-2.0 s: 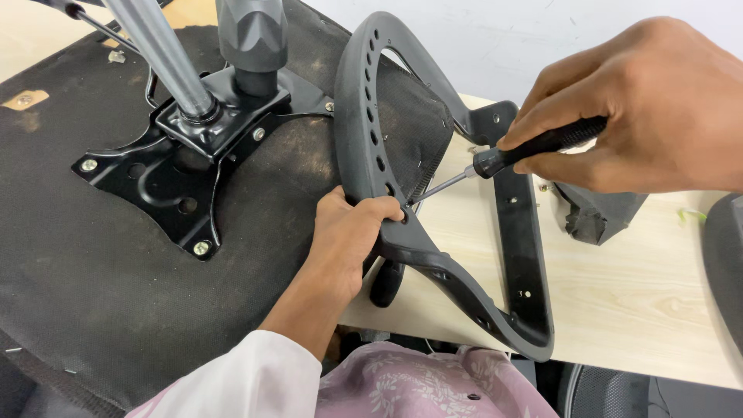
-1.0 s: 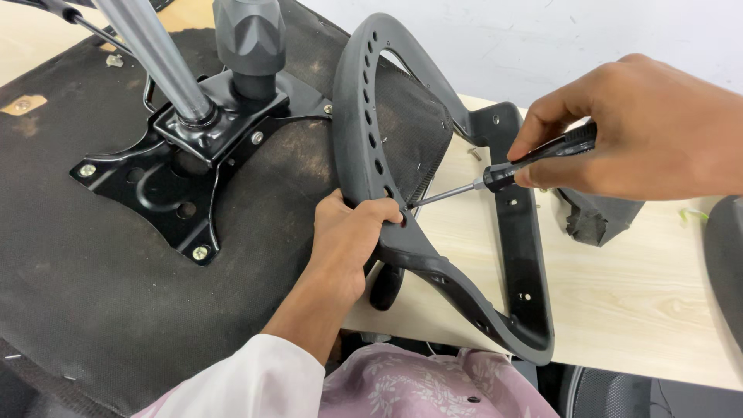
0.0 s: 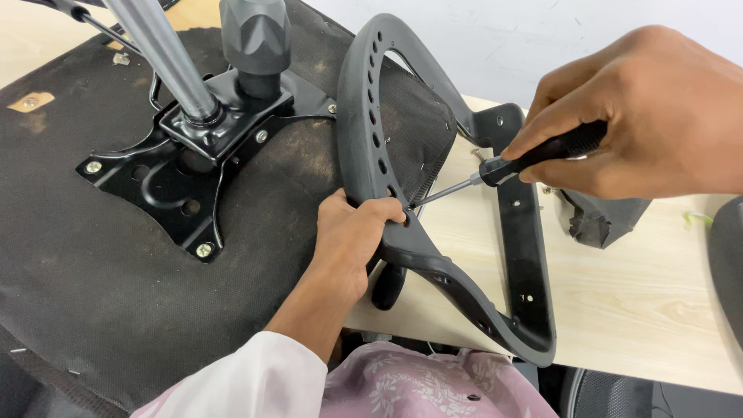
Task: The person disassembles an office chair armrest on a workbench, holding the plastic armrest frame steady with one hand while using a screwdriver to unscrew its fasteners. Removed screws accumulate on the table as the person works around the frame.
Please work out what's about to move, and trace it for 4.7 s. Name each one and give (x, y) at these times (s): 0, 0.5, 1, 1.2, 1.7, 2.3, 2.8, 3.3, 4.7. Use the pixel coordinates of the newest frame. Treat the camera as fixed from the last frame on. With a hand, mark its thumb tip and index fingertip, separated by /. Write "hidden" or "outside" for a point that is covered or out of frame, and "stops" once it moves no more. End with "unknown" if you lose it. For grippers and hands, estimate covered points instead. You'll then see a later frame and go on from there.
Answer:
right hand: (528, 185)/(508, 156) (549, 192)/(538, 169) (538, 188)/(544, 173) (534, 191)/(523, 163) (528, 182)/(533, 168) (528, 178)/(508, 150) (553, 186)/(540, 160) (534, 183)/(509, 159) (550, 179)/(537, 144)

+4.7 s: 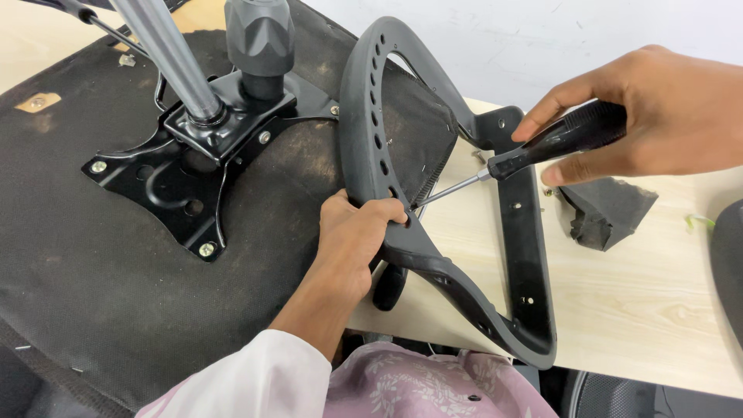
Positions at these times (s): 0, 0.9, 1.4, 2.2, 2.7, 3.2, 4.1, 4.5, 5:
black-handled screwdriver: (525, 156) (519, 161) (526, 143) (512, 145) (506, 173) (426, 131) (461, 192) (456, 188) (457, 183)
black plastic armrest frame: (378, 178) (377, 176) (375, 177) (374, 174) (374, 173) (375, 176) (373, 164) (374, 163) (394, 182)
left hand: (400, 213)/(388, 199) (398, 211)/(389, 198) (396, 210)/(386, 197) (399, 205)/(383, 195) (400, 202)/(380, 200) (403, 206)/(389, 218) (400, 180)/(362, 187) (399, 179)/(383, 195) (391, 143)/(384, 180)
right hand: (550, 180)/(538, 146) (542, 176)/(531, 158) (564, 147)/(537, 112) (559, 106)/(535, 133) (489, 111)/(495, 125) (398, 146)/(406, 131) (418, 157)/(424, 143) (413, 146)/(422, 138) (416, 142)/(427, 132)

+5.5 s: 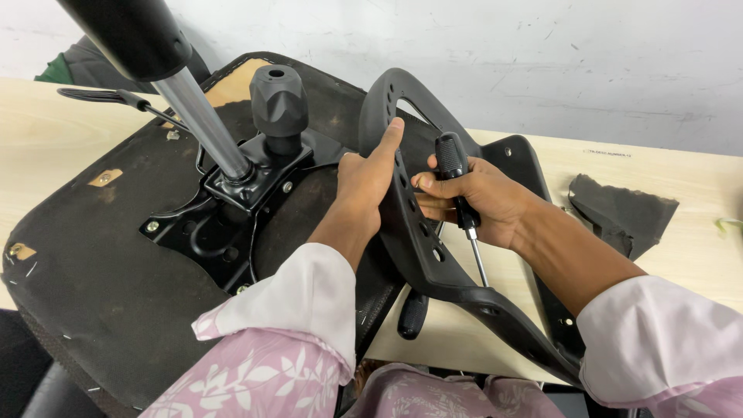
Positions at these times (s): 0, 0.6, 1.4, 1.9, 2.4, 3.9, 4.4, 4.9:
black-handled screwdriver: (466, 211) (488, 215) (455, 223) (453, 225) (453, 225) (507, 138) stops
black plastic armrest frame: (402, 207) (406, 221) (395, 229) stops
left hand: (397, 124)/(368, 161) (392, 149)/(391, 173) (390, 189)/(390, 190) (391, 197)/(388, 195) stops
right hand: (419, 178)/(432, 169) (449, 175)/(458, 164) (407, 187)/(424, 169) (403, 189)/(419, 178) (404, 191)/(416, 179) (582, 90)/(569, 82) (578, 88)/(562, 88) (574, 87)/(559, 89)

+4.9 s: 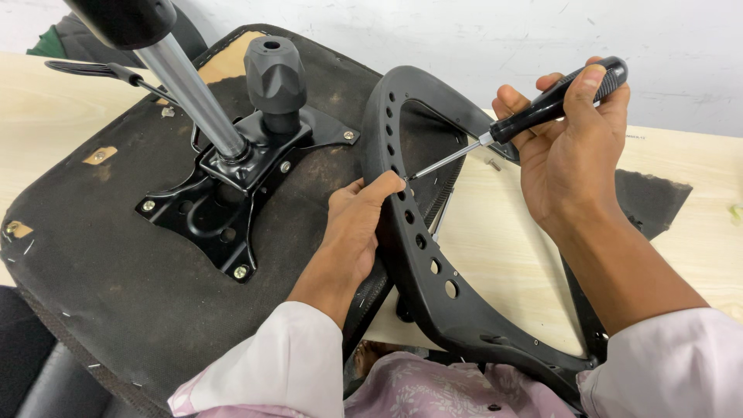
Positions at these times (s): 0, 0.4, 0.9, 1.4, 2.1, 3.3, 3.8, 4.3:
right hand: (599, 67)/(581, 69) (594, 70)/(581, 87) (592, 77)/(618, 51) (564, 78)/(603, 44) (567, 90)/(591, 66) (543, 142)/(536, 116) (553, 134)/(551, 112) (552, 138)/(546, 119)

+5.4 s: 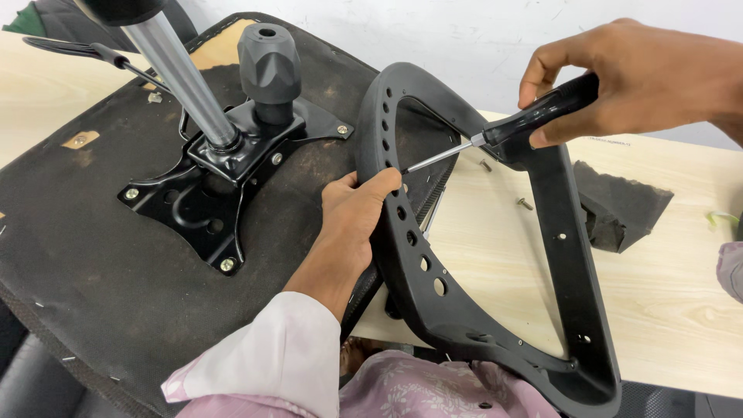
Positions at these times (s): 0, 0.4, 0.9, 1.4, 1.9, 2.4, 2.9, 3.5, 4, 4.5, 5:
black-handled screwdriver: (511, 128) (507, 129) (503, 121) (504, 116) (508, 119) (505, 126) (503, 126) (500, 128) (497, 124) (502, 114) (503, 120)
right hand: (538, 144)/(544, 116) (510, 118)/(524, 118) (528, 122)/(541, 111) (534, 123)/(546, 91) (532, 126)/(530, 96) (537, 138)/(536, 115) (527, 137)/(537, 117) (522, 126)/(544, 118) (524, 118)/(541, 105) (519, 122)/(520, 88) (538, 137)/(537, 104)

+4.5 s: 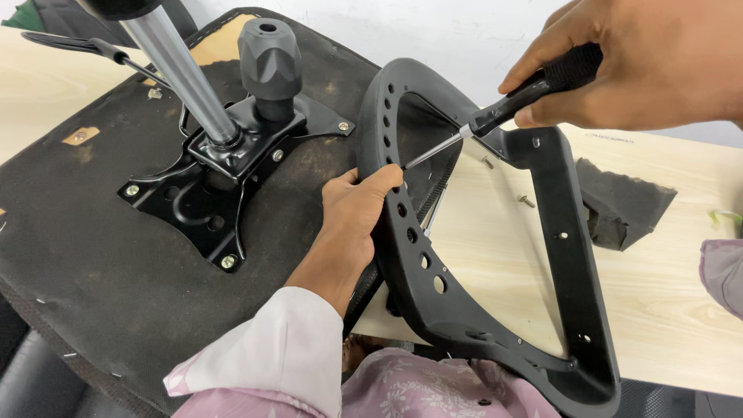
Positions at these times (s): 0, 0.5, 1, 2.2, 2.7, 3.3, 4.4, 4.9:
black-handled screwdriver: (502, 111) (503, 118) (505, 126) (498, 122) (494, 104) (492, 113) stops
right hand: (519, 120)/(520, 85) (538, 135)/(538, 102) (525, 146)/(538, 119) (521, 127)/(533, 106) (511, 116)/(511, 81) (512, 121)/(508, 86) (520, 139)/(527, 112) (515, 127)/(521, 105)

